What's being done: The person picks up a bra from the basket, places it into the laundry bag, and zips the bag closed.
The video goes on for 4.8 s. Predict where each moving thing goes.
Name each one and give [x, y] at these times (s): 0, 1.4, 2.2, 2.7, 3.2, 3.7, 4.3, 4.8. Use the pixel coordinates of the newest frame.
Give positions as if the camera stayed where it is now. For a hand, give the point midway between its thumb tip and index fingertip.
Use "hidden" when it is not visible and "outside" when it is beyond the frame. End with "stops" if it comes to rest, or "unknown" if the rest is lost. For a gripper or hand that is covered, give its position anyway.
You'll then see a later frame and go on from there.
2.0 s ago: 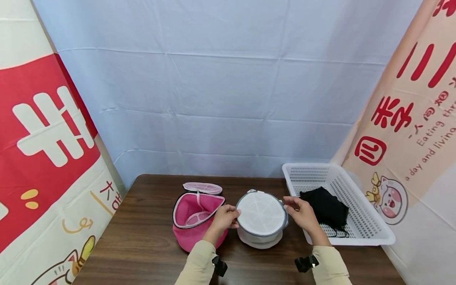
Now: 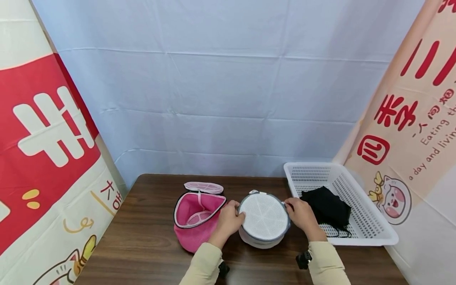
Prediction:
left hand: [247, 209] [259, 193] [257, 197] [257, 197] [256, 198] [252, 197] stops

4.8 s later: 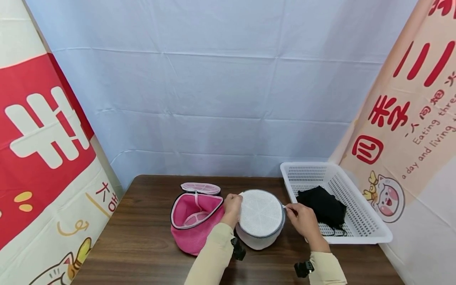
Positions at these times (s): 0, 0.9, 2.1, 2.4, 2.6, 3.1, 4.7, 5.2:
left hand: [247, 197] [251, 190] [259, 192] [257, 193] stops

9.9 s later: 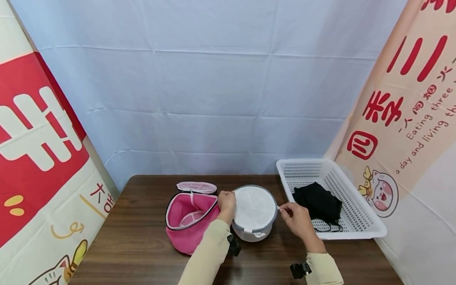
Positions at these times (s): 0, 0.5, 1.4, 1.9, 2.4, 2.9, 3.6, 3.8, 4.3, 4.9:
left hand: [237, 195] [241, 194] [256, 185] [259, 186] [256, 189] [255, 189] [243, 190] stops

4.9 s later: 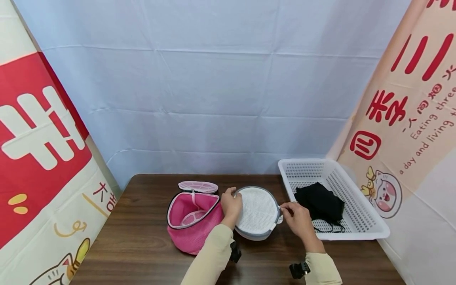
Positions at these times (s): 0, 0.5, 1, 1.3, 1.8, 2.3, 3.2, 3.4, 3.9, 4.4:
left hand: [243, 191] [250, 184] [257, 186] [255, 188] [255, 189] [253, 188] [251, 187] [251, 186] [251, 189] [250, 193]

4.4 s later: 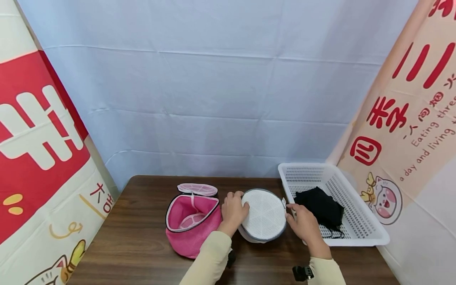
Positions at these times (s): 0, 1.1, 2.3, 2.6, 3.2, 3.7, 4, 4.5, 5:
left hand: [250, 197] [237, 202] [206, 201] [202, 201] [193, 201] [186, 202] [185, 204] [181, 207] [177, 208]
right hand: [292, 209] [303, 206] [312, 197] [313, 196] [316, 194] [321, 196] [324, 198] [333, 203] [337, 209]

